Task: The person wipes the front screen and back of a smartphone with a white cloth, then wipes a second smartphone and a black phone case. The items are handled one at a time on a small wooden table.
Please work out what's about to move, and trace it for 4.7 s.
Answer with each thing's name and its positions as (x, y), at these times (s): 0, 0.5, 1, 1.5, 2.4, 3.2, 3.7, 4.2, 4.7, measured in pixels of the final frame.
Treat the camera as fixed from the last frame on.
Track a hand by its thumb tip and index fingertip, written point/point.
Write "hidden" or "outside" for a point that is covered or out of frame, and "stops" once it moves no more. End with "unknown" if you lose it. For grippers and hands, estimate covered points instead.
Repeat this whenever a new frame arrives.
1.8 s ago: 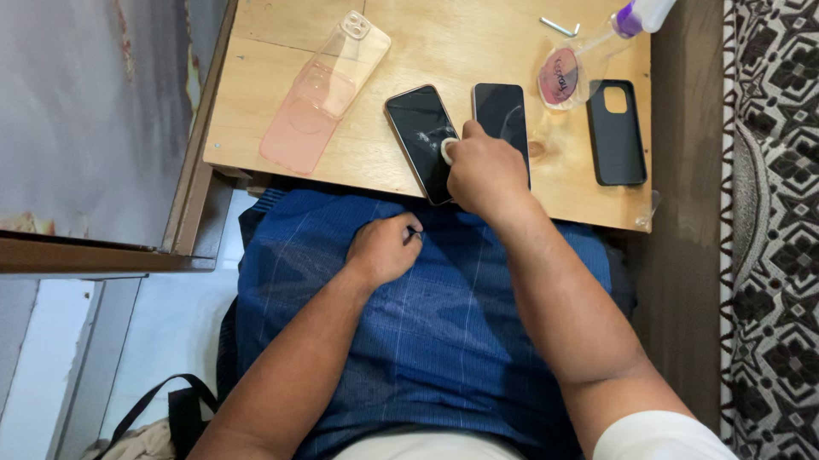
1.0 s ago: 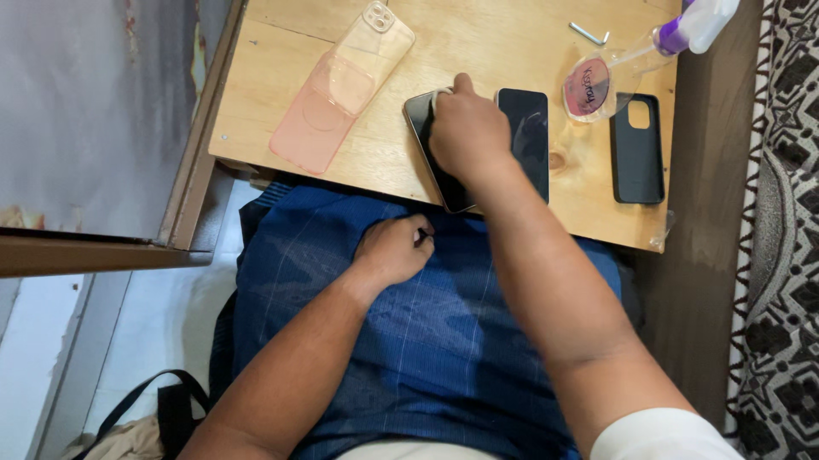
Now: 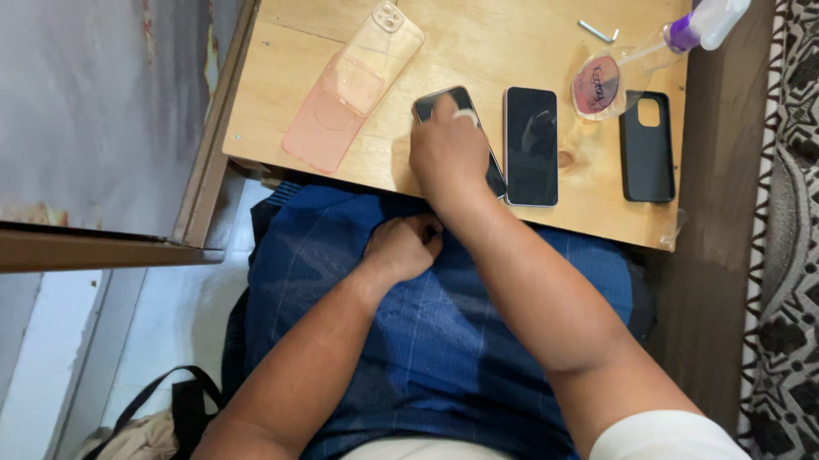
white cloth: (466, 115) (460, 109) (454, 104) (448, 111) (435, 123) (463, 97) (464, 99) (464, 101) (465, 108)
right hand: (430, 140)/(435, 141) (448, 146)/(451, 151) (461, 121)/(463, 128) (461, 116)/(458, 119) (445, 148)/(441, 150) (432, 120)/(432, 121) (460, 119)/(460, 124) (468, 126)/(466, 126) (466, 139)/(466, 139)

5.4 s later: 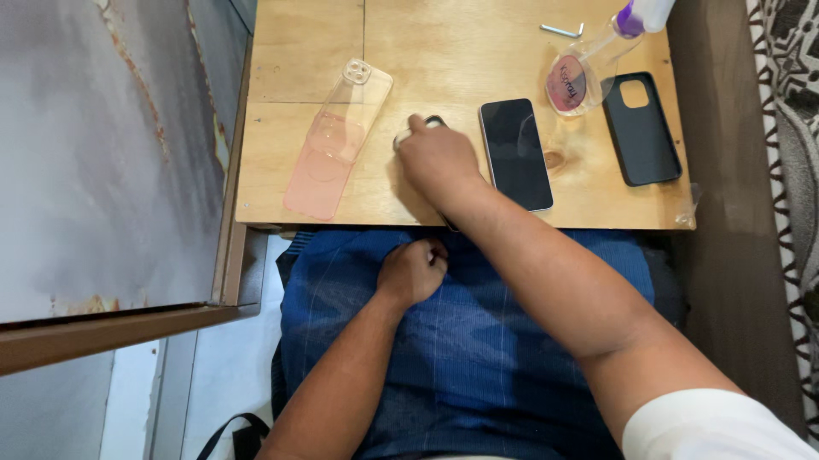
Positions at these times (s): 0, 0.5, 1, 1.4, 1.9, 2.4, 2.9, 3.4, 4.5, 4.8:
white cloth: (404, 137) (431, 188) (454, 217) (471, 224) (490, 202) (472, 173) (474, 177) (455, 191) (434, 194) (432, 179)
left hand: (442, 260)/(443, 254) (442, 258)/(441, 251) (441, 259)/(440, 253) (441, 258)/(441, 254) (441, 259)/(442, 251) (440, 258)/(441, 247) (440, 259)/(440, 247) (442, 244)/(432, 242) (456, 248)/(413, 190) (453, 249)/(415, 191)
right hand: (414, 159)/(411, 158) (444, 217)/(440, 207) (468, 243)/(460, 234) (487, 246)/(472, 236) (507, 220)/(495, 215) (481, 213)/(474, 186) (492, 199)/(475, 184) (470, 213)/(452, 197) (452, 225)/(437, 209) (444, 200)/(432, 191)

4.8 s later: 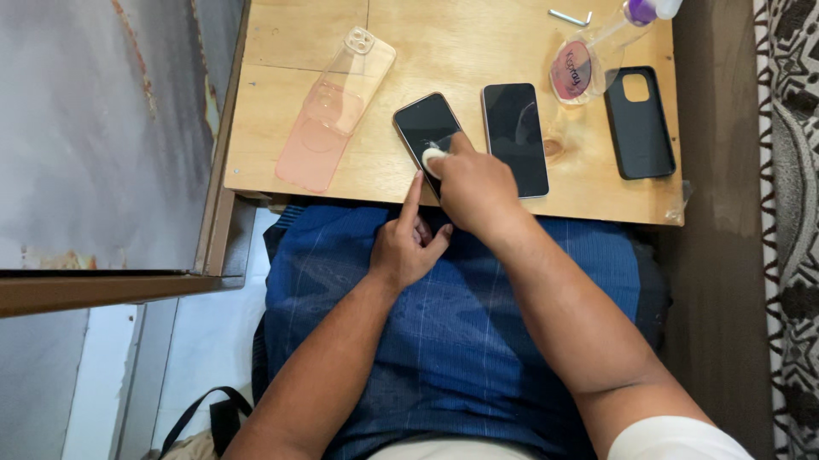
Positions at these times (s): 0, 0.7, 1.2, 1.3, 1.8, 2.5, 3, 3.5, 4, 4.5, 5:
white cloth: (433, 158) (444, 185) (447, 195) (453, 203) (484, 196) (472, 200) (467, 194) (467, 181) (443, 168) (484, 188) (473, 166)
right hand: (443, 180)/(432, 171) (451, 222)/(450, 207) (457, 224)/(448, 211) (462, 229)/(455, 218) (496, 223)/(485, 210) (484, 226)/(473, 213) (478, 221)/(467, 209) (477, 207)/(465, 196) (453, 193)/(445, 182) (498, 213)/(485, 203) (488, 193)/(473, 178)

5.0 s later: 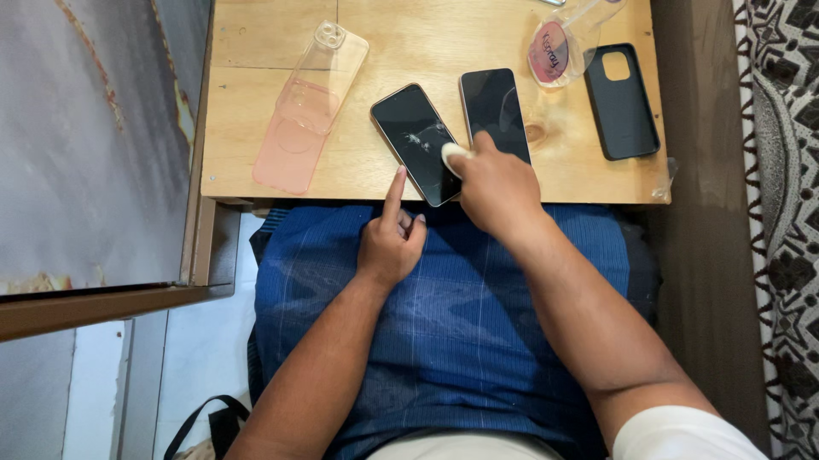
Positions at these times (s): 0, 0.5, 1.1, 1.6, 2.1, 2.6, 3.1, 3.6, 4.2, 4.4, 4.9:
white cloth: (453, 155) (459, 159) (440, 167) (457, 174) (462, 176) (458, 169) (426, 179) (458, 197) (448, 191) (437, 196) (454, 161)
left hand: (419, 221)/(396, 168) (420, 221)/(397, 167) (421, 221)/(396, 166) (421, 222)/(397, 167) (422, 222)/(398, 167) (421, 222)/(398, 167) (422, 221)/(398, 168) (420, 219)/(400, 167) (430, 219)/(402, 168) (434, 219)/(402, 169) (426, 213)/(417, 176)
right hand: (470, 181)/(454, 167) (471, 186)/(456, 171) (450, 195)/(439, 181) (473, 196)/(452, 182) (481, 195)/(458, 181) (474, 189)/(453, 174) (440, 204)/(422, 187) (478, 217)/(454, 200) (462, 215)/(446, 199) (449, 218)/(431, 201) (466, 183)/(450, 165)

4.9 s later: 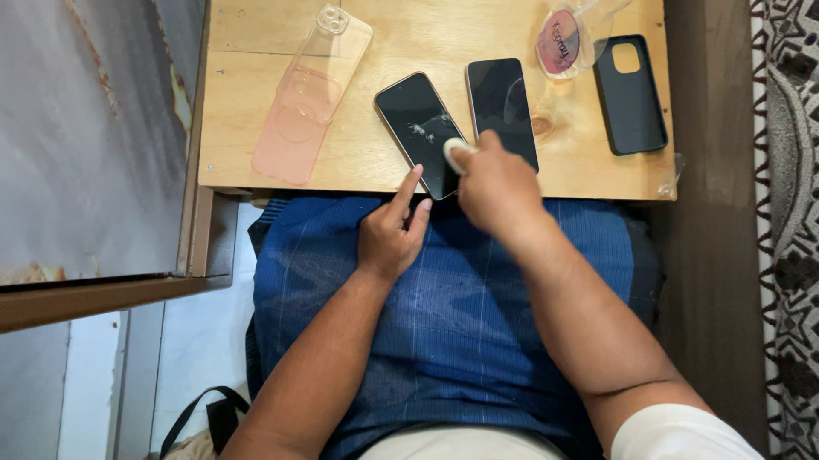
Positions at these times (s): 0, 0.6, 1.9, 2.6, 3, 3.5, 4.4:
white cloth: (456, 151) (458, 143) (432, 135) (477, 163) (475, 165) (448, 108) (423, 165)
right hand: (468, 174)/(451, 155) (472, 166)/(456, 151) (457, 160)/(428, 144) (482, 154)/(463, 140) (477, 144)/(456, 148) (457, 127)/(440, 100) (430, 179)/(414, 170)

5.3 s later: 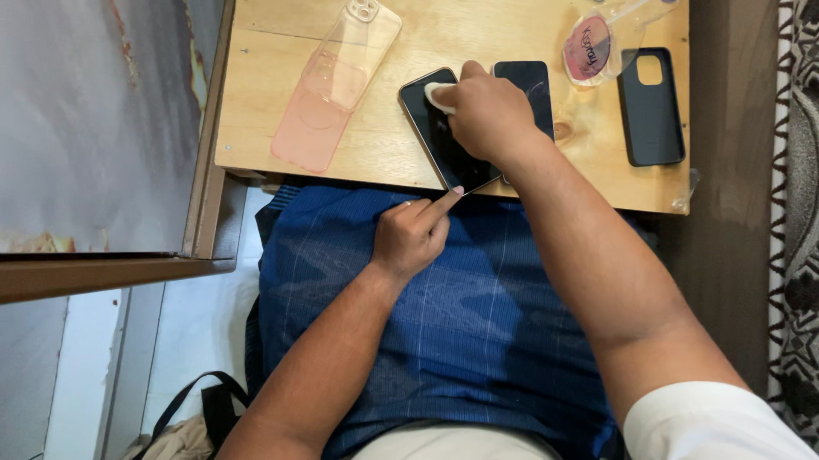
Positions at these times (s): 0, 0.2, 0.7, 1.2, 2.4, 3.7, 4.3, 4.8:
white cloth: (439, 95) (455, 104) (449, 116) (464, 128) (481, 162) (448, 111) (454, 136) (472, 125)
left hand: (440, 210)/(461, 189) (441, 210)/(462, 191) (442, 208)/(461, 186) (441, 210)/(458, 186) (463, 170)/(445, 124) (458, 173)/(419, 101) (455, 175)/(428, 111) (457, 173)/(438, 127)
right hand: (458, 113)/(431, 97) (474, 123)/(446, 105) (466, 131)/(441, 118) (479, 149)/(458, 129) (486, 189)/(475, 165) (458, 133)/(439, 111) (464, 160)/(446, 136) (478, 144)/(465, 122)

